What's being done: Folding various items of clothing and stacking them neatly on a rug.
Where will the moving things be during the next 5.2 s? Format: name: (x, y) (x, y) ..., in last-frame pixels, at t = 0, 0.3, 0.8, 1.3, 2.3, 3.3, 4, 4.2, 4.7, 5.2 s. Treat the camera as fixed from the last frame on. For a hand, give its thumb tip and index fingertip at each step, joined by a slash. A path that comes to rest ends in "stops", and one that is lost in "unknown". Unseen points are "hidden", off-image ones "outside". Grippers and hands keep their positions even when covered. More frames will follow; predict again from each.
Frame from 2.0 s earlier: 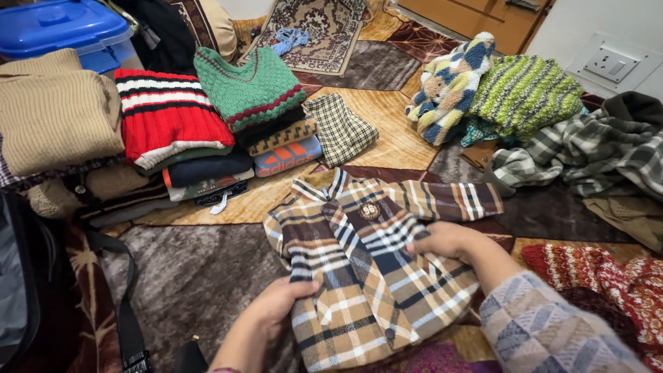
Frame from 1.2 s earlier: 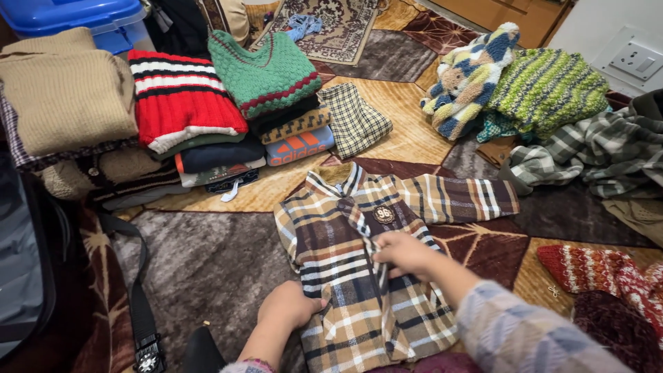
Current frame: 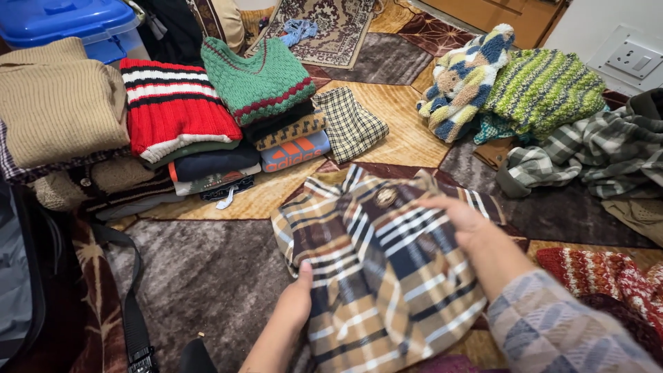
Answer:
brown plaid child's jacket: (378, 269) (445, 171) (291, 230) (290, 227) (335, 281) (343, 280) (331, 289) (336, 289) (342, 291) (341, 294)
left hand: (305, 261)/(312, 283) (254, 253)/(307, 258) (186, 294)/(194, 269) (175, 295)/(186, 268) (335, 275)/(317, 246) (288, 194)/(287, 194) (291, 247)/(271, 262) (295, 252)/(272, 262) (295, 265)/(313, 226) (315, 244)/(302, 251)
right hand: (416, 205)/(413, 205) (453, 88)/(460, 53) (316, 329)/(290, 306) (358, 286)/(340, 277) (396, 226)/(414, 206) (419, 230)/(416, 218) (388, 234)/(384, 216) (382, 243)/(352, 224) (391, 242)/(384, 244) (395, 243)/(392, 248)

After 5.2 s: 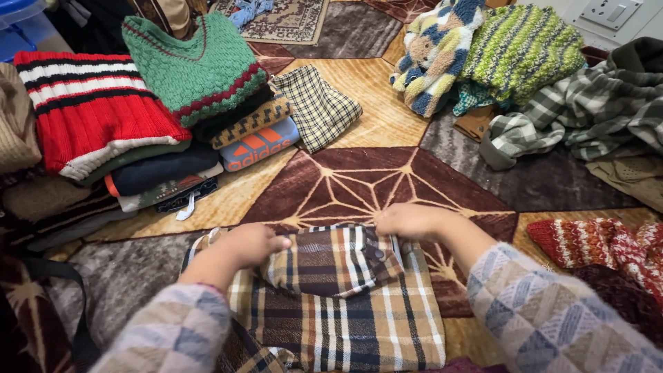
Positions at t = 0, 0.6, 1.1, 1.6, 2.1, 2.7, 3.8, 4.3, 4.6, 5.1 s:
brown plaid child's jacket: (326, 295) (319, 295) (319, 294) (304, 287) (295, 285) (300, 275) (298, 269) (307, 273) stops
left hand: (292, 246)/(279, 254) (321, 232)/(324, 212) (341, 253)/(336, 217) (199, 334)/(173, 289) (166, 324)/(169, 313) (190, 208)/(182, 202) (327, 299)/(357, 283) (320, 305)/(329, 301) (310, 295)/(319, 282) (304, 331)/(312, 301)
right hand: (377, 232)/(376, 237) (380, 244)/(394, 248) (362, 253)/(340, 239) outside/(326, 325) (343, 327)/(316, 324) (371, 317)/(367, 301) (347, 214)/(314, 257) (356, 254)/(352, 255) (348, 222)/(351, 234) (346, 279)/(363, 242)

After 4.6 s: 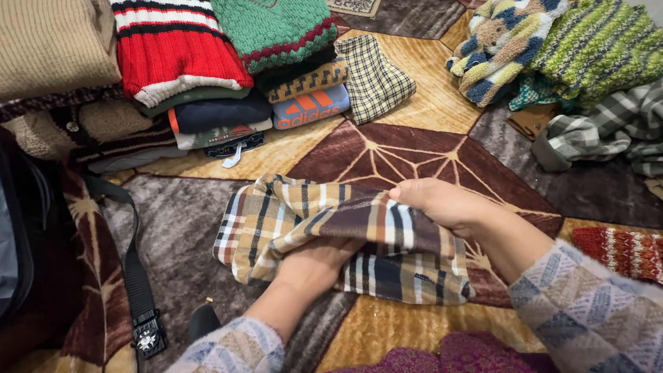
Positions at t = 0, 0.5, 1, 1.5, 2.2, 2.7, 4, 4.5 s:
brown plaid child's jacket: (340, 238) (338, 241) (338, 242) (336, 242) (339, 236) (346, 235) (367, 241) (364, 268)
left hand: (335, 263)/(345, 253) (331, 292)/(338, 268) (378, 237)/(370, 203) (382, 249)/(362, 206) (349, 253)/(349, 207) (269, 225)/(238, 232) (397, 274)/(379, 213) (329, 239)/(323, 208)
right hand: (390, 197)/(390, 210) (377, 253)/(397, 221) (382, 244)/(399, 219) (424, 281)/(442, 267) (334, 210)/(342, 185) (312, 223)/(331, 195) (422, 162)/(422, 171) (347, 207)/(350, 188)

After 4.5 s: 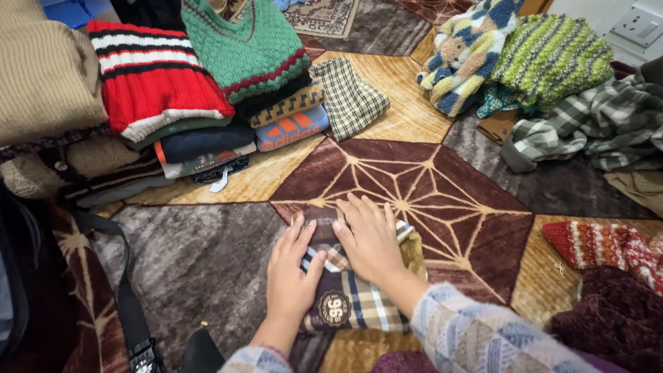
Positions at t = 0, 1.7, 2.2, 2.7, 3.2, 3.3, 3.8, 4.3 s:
brown plaid child's jacket: (357, 278) (335, 190) (161, 40) (166, 60) (164, 61) (160, 56) (160, 44) (155, 44)
left hand: (322, 252)/(314, 223) (276, 170)/(285, 153) (95, 15)/(54, 29) (142, 25)/(124, 12) (140, 34)/(118, 11) (141, 27)/outside (152, 29)/outside (154, 32)/outside
right hand: (337, 221)/(338, 202) (350, 188)/(367, 174) (192, 9)/(220, 18) (157, 25)/(148, 9) (171, 44)/(170, 17) (190, 61)/(190, 33) (222, 75)/(214, 31) (220, 84)/(211, 35)

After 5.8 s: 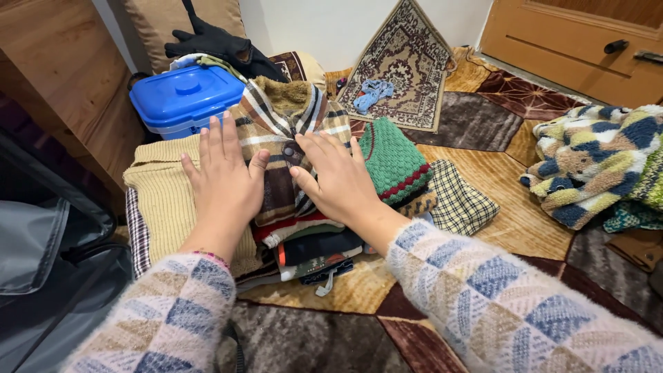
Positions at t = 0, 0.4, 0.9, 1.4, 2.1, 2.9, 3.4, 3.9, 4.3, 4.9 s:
left hand: (268, 147)/(227, 116) (358, 196)/(314, 151) (541, 268)/(511, 246) outside outside outside (456, 317)/(457, 307) (339, 341)/(346, 351) (348, 370)/(330, 360) outside
right hand: (291, 168)/(297, 138) (355, 212)/(356, 183) (523, 248)/(540, 207) outside outside outside outside outside outside (621, 347)/(637, 354)

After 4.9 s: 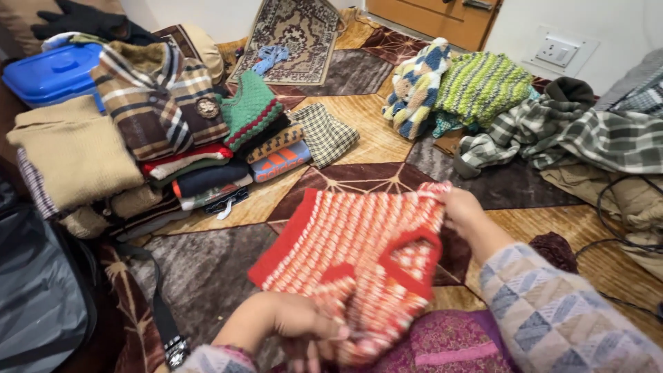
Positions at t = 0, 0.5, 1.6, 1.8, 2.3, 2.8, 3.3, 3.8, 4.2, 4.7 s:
red, orange and white striped knit sweater: (352, 259) (359, 267) (344, 261) (317, 124) (324, 238) (330, 251) (323, 255) (324, 254) (322, 253) (321, 248)
left hand: (339, 327)/(319, 353) (288, 266)/(268, 251) (284, 211)/(279, 211) (213, 140)/(206, 132) (246, 268)/(240, 272) (263, 265)/(242, 238) (368, 297)/(365, 264) (266, 231)/(298, 230) (303, 245)/(296, 239) (278, 277)/(267, 259)
right hand: (434, 202)/(439, 202) (436, 257)/(443, 255) (424, 196)/(417, 195) (448, 121)/(444, 112) (399, 255)/(410, 254) (397, 246)/(416, 252) (383, 216)/(376, 207) (343, 252)/(330, 246) (353, 282)/(349, 280) (388, 278)/(385, 272)

